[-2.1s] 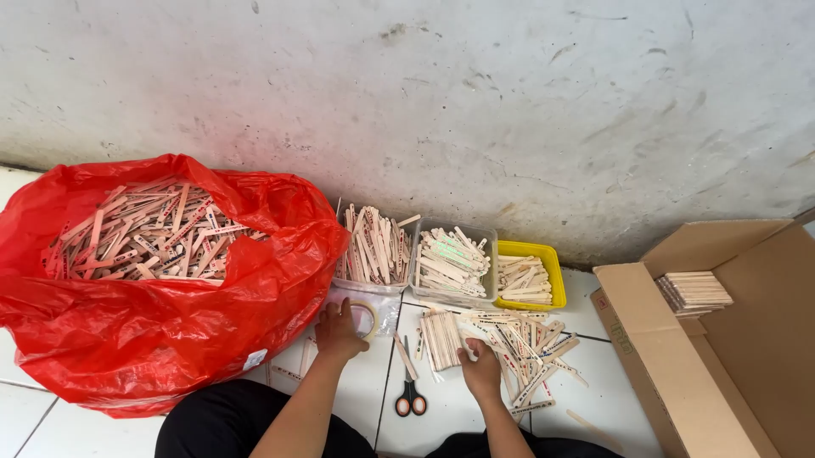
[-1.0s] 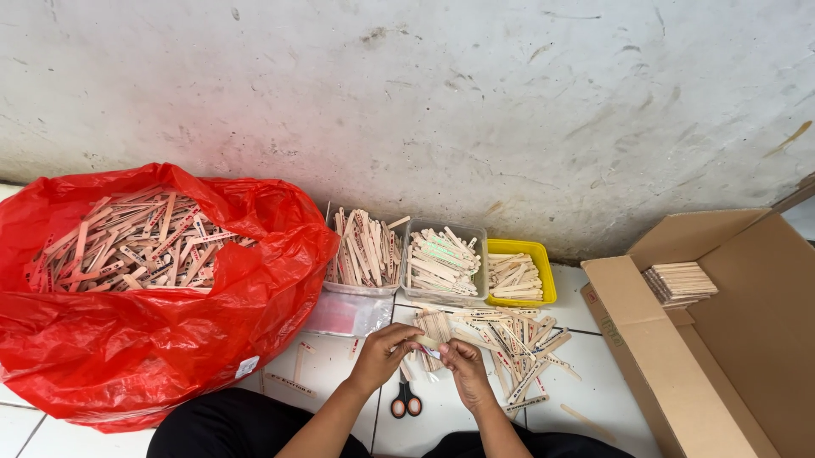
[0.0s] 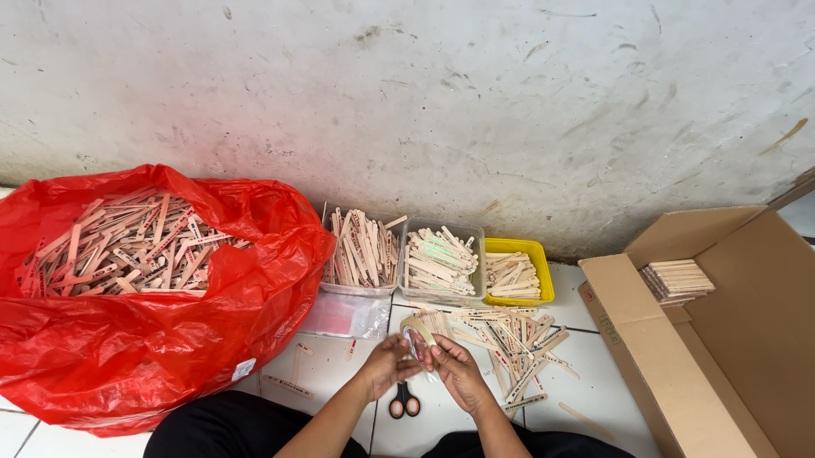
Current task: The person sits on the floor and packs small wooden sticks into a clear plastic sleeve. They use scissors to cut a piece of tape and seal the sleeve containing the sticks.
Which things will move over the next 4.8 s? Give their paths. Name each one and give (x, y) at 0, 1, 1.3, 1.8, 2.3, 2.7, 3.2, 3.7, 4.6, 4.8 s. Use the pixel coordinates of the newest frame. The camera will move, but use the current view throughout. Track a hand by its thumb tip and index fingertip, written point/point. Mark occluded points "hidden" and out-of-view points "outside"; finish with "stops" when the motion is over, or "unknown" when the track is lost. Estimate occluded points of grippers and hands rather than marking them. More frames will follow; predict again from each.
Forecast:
roll of clear tape: (418, 343) (419, 355) (425, 358) (422, 384) (419, 386) (403, 357) (392, 343) (389, 366) (355, 341) (357, 342)
black and orange scissors: (402, 385) (402, 385) (402, 385) (402, 385) (402, 385) (400, 390) (407, 395) (446, 368) (417, 401) (423, 399)
left hand: (411, 347)/(414, 341) (431, 380)/(427, 327) (433, 380)/(427, 331) (437, 371)/(433, 352) (436, 367)/(439, 346) (411, 336)/(408, 315) (406, 335)/(395, 301) (407, 360)/(409, 325) (373, 359)/(371, 317) (375, 359)/(372, 318)
right hand: (431, 350)/(432, 351) (433, 348)/(428, 343) (439, 344)/(436, 351) (448, 346)/(440, 345) (438, 341)/(440, 340) (394, 409)/(415, 406) (427, 413)/(423, 411) (470, 388)/(454, 368) (435, 411)/(433, 398) (442, 403)/(437, 385)

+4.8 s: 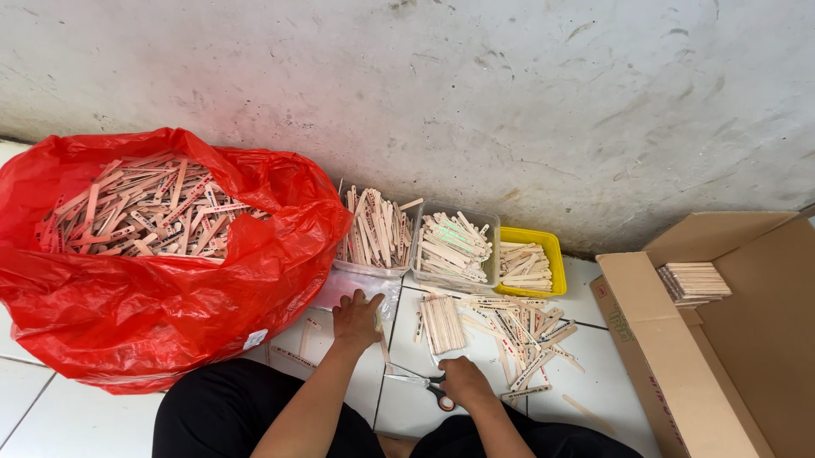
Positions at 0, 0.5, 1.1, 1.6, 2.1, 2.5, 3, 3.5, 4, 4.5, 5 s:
roll of clear tape: (364, 321) (358, 330) (346, 329) stops
clear sleeve of wooden sticks: (443, 326) (446, 325) (447, 304) (454, 282) (439, 279) (409, 285) (396, 290) (391, 291) (382, 296) (375, 293) (377, 291)
left hand: (381, 338)/(380, 298) (381, 344)/(363, 285) (429, 327)/(429, 328) (439, 317)/(429, 312) (425, 302)/(422, 292) (406, 293)/(397, 292) (399, 291)/(387, 291) stops
right hand: (445, 385)/(440, 368) (450, 344)/(469, 332) (448, 330)/(451, 318) (455, 315)/(452, 313) (447, 318)/(447, 309) (490, 319)/(495, 311) (474, 333)/(476, 333) (473, 338)/(476, 328) (484, 337)/(472, 328) (431, 345)/(431, 356) (427, 345)/(423, 326)

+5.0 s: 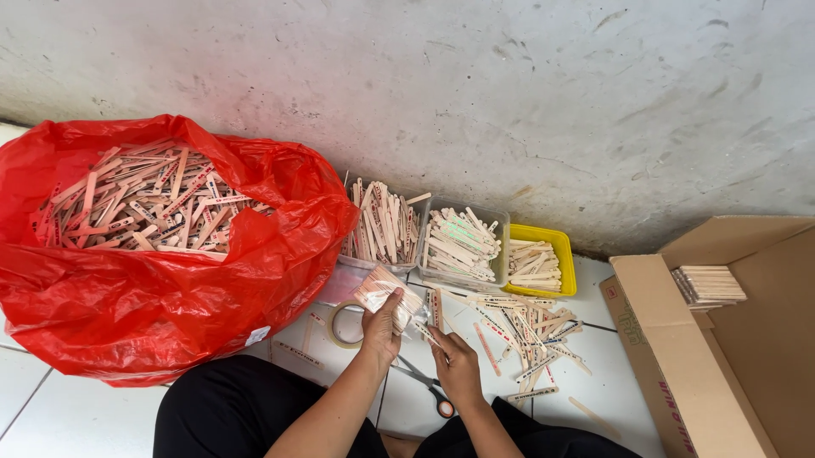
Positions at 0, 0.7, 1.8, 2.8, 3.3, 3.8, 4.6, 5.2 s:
clear sleeve of wooden sticks: (388, 298) (391, 299) (419, 315) (393, 299) (393, 296) (393, 297) (414, 310) (408, 309)
small wooden stick: (429, 337) (427, 335) (456, 329) (428, 327) (423, 330) (428, 327) (431, 334) (433, 340)
left hand: (401, 291)/(389, 285) (405, 291)/(391, 285) (435, 317)/(425, 305) (409, 294)/(397, 287) (412, 296)/(400, 286) (411, 293)/(399, 285) (432, 313)/(423, 302) (422, 307)/(413, 300)
right hand: (433, 344)/(429, 325) (435, 346)/(431, 327) (430, 338)/(457, 354) (443, 342)/(442, 344) (439, 347)/(441, 353) (440, 341)/(444, 342) (439, 341)/(440, 346) (437, 357)/(435, 341)

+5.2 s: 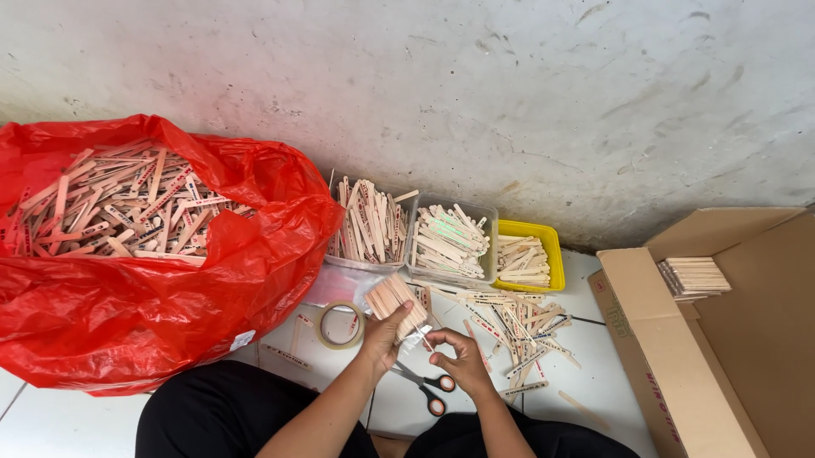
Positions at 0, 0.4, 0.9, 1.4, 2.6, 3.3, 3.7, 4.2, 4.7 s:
clear sleeve of wooden sticks: (397, 307) (414, 316) (376, 298) (377, 299) (374, 294) (379, 291) (394, 303) stops
small wooden stick: (429, 303) (428, 304) (428, 305) (448, 308) (434, 315) stops
left hand: (411, 304)/(403, 297) (430, 321)/(422, 312) (391, 293)/(379, 287) (391, 292)/(380, 287) (390, 287)/(385, 285) (399, 290)/(388, 283) (413, 302)/(404, 295) (406, 297)/(400, 296) (409, 305)/(399, 301)
right hand: (427, 355)/(425, 338) (417, 351)/(423, 340) (434, 331)/(435, 314) (451, 330)/(449, 327) (414, 341)/(417, 342) (413, 343)/(421, 347) (416, 344)/(421, 343) (422, 346)/(416, 351) (452, 348)/(452, 343)

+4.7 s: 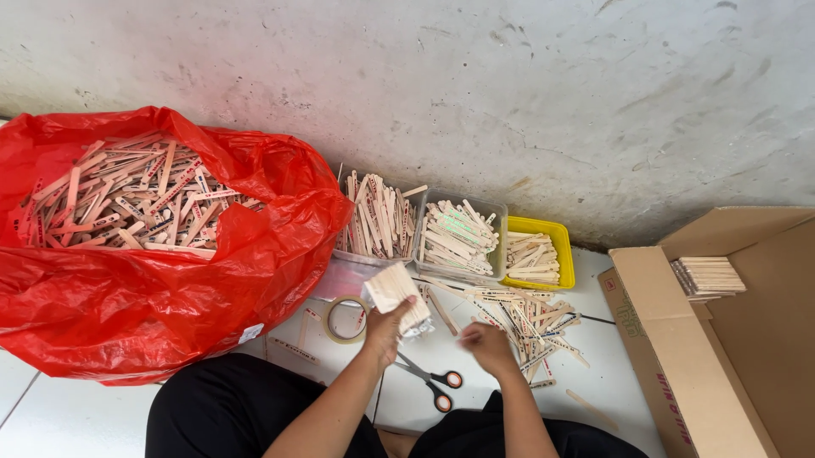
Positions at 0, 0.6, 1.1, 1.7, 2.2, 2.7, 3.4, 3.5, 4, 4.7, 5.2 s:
left hand: (415, 301)/(405, 297) (398, 287)/(389, 286) (403, 288)/(395, 284) (404, 289)/(396, 284) (404, 288)/(398, 286) (404, 289)/(397, 284) (406, 289)/(395, 282) (407, 288)/(395, 282) (406, 290)/(396, 285) (409, 289)/(402, 288) (408, 289)/(403, 290)
right hand: (458, 344)/(458, 340) (447, 332)/(450, 331) (425, 341)/(421, 330) stops

